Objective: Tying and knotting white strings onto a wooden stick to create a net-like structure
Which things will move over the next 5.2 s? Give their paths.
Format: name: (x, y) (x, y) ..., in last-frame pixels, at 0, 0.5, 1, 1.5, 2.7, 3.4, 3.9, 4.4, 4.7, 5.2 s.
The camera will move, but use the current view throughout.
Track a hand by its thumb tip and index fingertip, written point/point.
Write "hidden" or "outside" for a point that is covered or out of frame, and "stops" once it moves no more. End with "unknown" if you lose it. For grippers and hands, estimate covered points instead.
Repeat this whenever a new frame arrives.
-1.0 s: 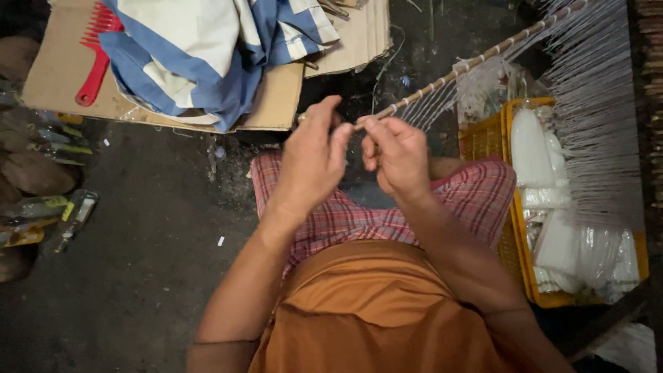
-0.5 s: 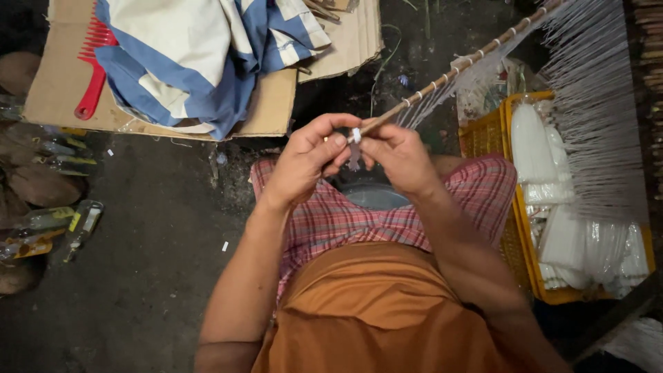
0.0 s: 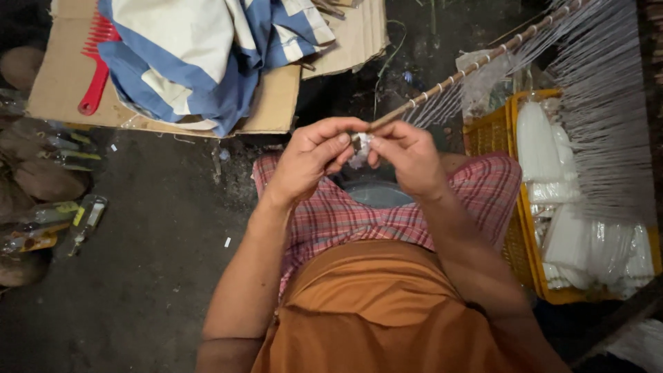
wooden stick with tied white strings: (464, 72) (461, 73) (455, 73) (449, 72) (468, 70) (460, 73) (467, 75) (461, 72) (469, 54) (489, 53)
small bunch of white string loops: (359, 147) (362, 144) (364, 149) (363, 148) (365, 141) (367, 153) (372, 156) (365, 146) (363, 135) (385, 133)
left hand: (347, 137)/(363, 124) (349, 136)/(361, 124) (348, 137)/(361, 125) (343, 139)/(355, 127) (354, 131)/(363, 123) (355, 134)/(368, 123) (359, 138)/(371, 125) (353, 133)/(359, 126) (353, 123)/(358, 116) (376, 125)/(379, 121)
right hand: (372, 140)/(369, 134) (370, 146)/(375, 134) (378, 138)/(373, 137) (398, 126)/(394, 124) (374, 142)/(377, 127) (383, 138)/(379, 133) (391, 135)/(382, 136) (392, 136)/(391, 132) (373, 153)/(376, 151) (400, 118)/(395, 123)

